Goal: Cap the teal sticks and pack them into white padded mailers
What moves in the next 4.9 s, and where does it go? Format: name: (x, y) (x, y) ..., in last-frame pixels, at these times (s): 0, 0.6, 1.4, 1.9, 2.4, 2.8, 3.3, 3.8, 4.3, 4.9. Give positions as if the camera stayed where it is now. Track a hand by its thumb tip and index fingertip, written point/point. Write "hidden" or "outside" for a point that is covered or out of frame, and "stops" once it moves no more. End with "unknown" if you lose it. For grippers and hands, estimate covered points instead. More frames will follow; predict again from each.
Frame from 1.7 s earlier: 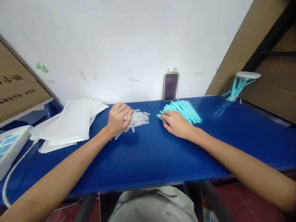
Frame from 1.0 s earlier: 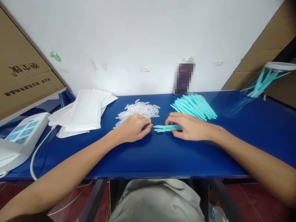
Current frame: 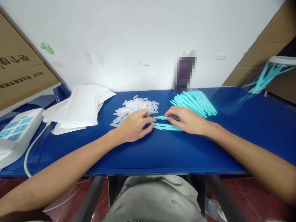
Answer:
left hand: (154, 126)/(156, 122) (155, 128)/(158, 127) (153, 124)/(151, 123) (151, 125)/(150, 126) (152, 124)/(150, 127) (156, 131)/(158, 124) (152, 130)/(164, 127) (157, 140)/(167, 132) (156, 137)/(164, 130) (155, 130)/(162, 120)
right hand: (168, 119)/(165, 119) (167, 119)/(164, 120) (166, 124)/(166, 125) (166, 130)/(166, 128) (169, 126)/(164, 126) (169, 123)/(163, 122) (167, 121)/(165, 121) (168, 121)/(170, 122) (167, 120)/(169, 122) (169, 119)/(166, 121)

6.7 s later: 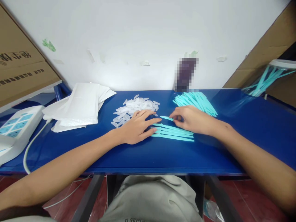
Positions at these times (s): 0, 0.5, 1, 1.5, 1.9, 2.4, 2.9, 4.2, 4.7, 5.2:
small bunch of teal sticks: hidden hidden (187, 108) (183, 108) (172, 112) (169, 116) (169, 118) stops
left hand: (156, 130)/(162, 121) (157, 130)/(161, 118) (156, 128)/(161, 123) (156, 128)/(162, 123) (155, 128)/(161, 123) (156, 129)/(161, 123) (157, 129)/(162, 123) (157, 130)/(161, 119) (159, 132)/(163, 119) (158, 129)/(159, 113)
right hand: (174, 120)/(169, 120) (173, 117)/(167, 115) (183, 111)/(181, 112) (182, 110)/(179, 107) (175, 114)/(168, 112) (172, 116)/(166, 116) (170, 116)/(165, 116) (172, 117)/(167, 119) (173, 115)/(164, 114) (169, 116)/(162, 113)

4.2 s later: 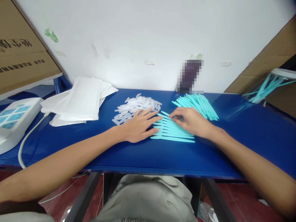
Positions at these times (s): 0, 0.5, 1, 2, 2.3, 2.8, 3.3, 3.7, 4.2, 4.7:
teal stick: hidden hidden hidden hidden (184, 107) (183, 108) (175, 116) (173, 117) stops
left hand: (159, 130)/(163, 119) (161, 132)/(165, 119) (160, 129)/(162, 114) (159, 129)/(162, 114) (160, 130)/(163, 113) (160, 131)/(163, 116) (160, 131)/(163, 121) (160, 133)/(164, 121) (160, 135)/(165, 118) (163, 138)/(168, 120)
right hand: (174, 118)/(169, 120) (175, 116)/(166, 115) (171, 117)/(164, 113) (175, 115)/(171, 116) (173, 115)/(169, 115) (182, 111)/(176, 108) (176, 116)/(169, 114) (171, 119)/(165, 116) (172, 119)/(164, 116) (171, 118)/(167, 117)

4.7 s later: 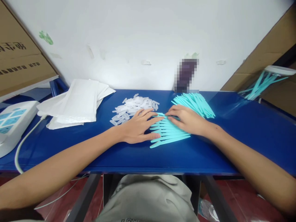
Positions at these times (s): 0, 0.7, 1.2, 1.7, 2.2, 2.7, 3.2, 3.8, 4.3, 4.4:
left hand: (161, 138)/(165, 120) (164, 148)/(174, 133) (163, 146)/(172, 132) (160, 139)/(170, 126) (160, 148)/(170, 128) (161, 146)/(170, 124) (159, 129)/(167, 116) (164, 140)/(170, 120) (162, 153)/(173, 129) (162, 149)/(171, 124)
right hand: (169, 118)/(164, 117) (175, 115)/(169, 115) (173, 115)/(169, 116) (171, 122)/(165, 111) (168, 138)/(159, 113) (165, 132)/(159, 112) (165, 127)/(160, 112) (168, 118)/(163, 109) (168, 118)/(163, 117) (167, 124)/(161, 117)

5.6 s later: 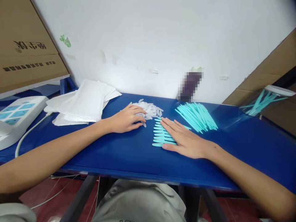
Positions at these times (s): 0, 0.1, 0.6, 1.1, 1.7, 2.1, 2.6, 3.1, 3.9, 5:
bunch of teal sticks: (168, 142) (168, 141) (172, 143) (176, 152) (177, 113) (174, 120) (173, 117) (173, 118) (173, 116) (171, 120)
translucent plastic cap: (144, 124) (145, 125) (145, 132) (148, 133) (150, 120) (150, 117) (151, 115) (153, 118) (159, 112) hidden
translucent plastic cap: hidden hidden hidden hidden hidden hidden hidden hidden (141, 120) (152, 121)
left hand: (142, 124)/(145, 124) (143, 124)/(145, 124) (145, 132)/(146, 134) (145, 132)/(152, 132) (151, 118)/(150, 118) (151, 116)/(148, 114) (151, 116)/(149, 115) (152, 119)/(150, 120) (140, 122)/(141, 120) (154, 122)/(150, 123)
right hand: (163, 147)/(158, 122) (164, 145)/(159, 120) (173, 149)/(175, 141) (181, 156)/(183, 152) (181, 121)/(181, 120) (171, 125)/(170, 124) (174, 120)/(175, 126) (173, 120)/(174, 126) (175, 118)/(173, 120) (171, 122)/(168, 123)

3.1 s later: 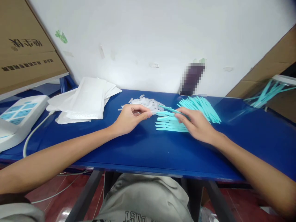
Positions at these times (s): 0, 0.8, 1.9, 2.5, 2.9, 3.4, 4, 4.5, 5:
translucent plastic cap: (154, 113) (161, 107) hidden hidden hidden hidden hidden hidden hidden
translucent plastic cap: hidden (142, 116) (154, 117) (156, 119) hidden hidden hidden hidden hidden
translucent plastic cap: hidden hidden hidden hidden hidden (145, 117) (147, 123) (151, 114) (156, 117)
left hand: (154, 114)/(151, 115) (141, 118)/(143, 116) (156, 117)/(152, 118) (159, 120)/(155, 121) (146, 109)/(150, 104) (142, 118)/(141, 119) (147, 124)/(143, 123) (149, 115)/(148, 115) (153, 119)/(153, 119)
right hand: (176, 115)/(176, 120) (177, 113)/(175, 115) (173, 117)/(170, 118) (171, 118)/(168, 118) (173, 117)/(172, 113) (174, 117)/(175, 118) (174, 117)/(177, 119) (174, 118)/(176, 119) (171, 119)/(174, 121)

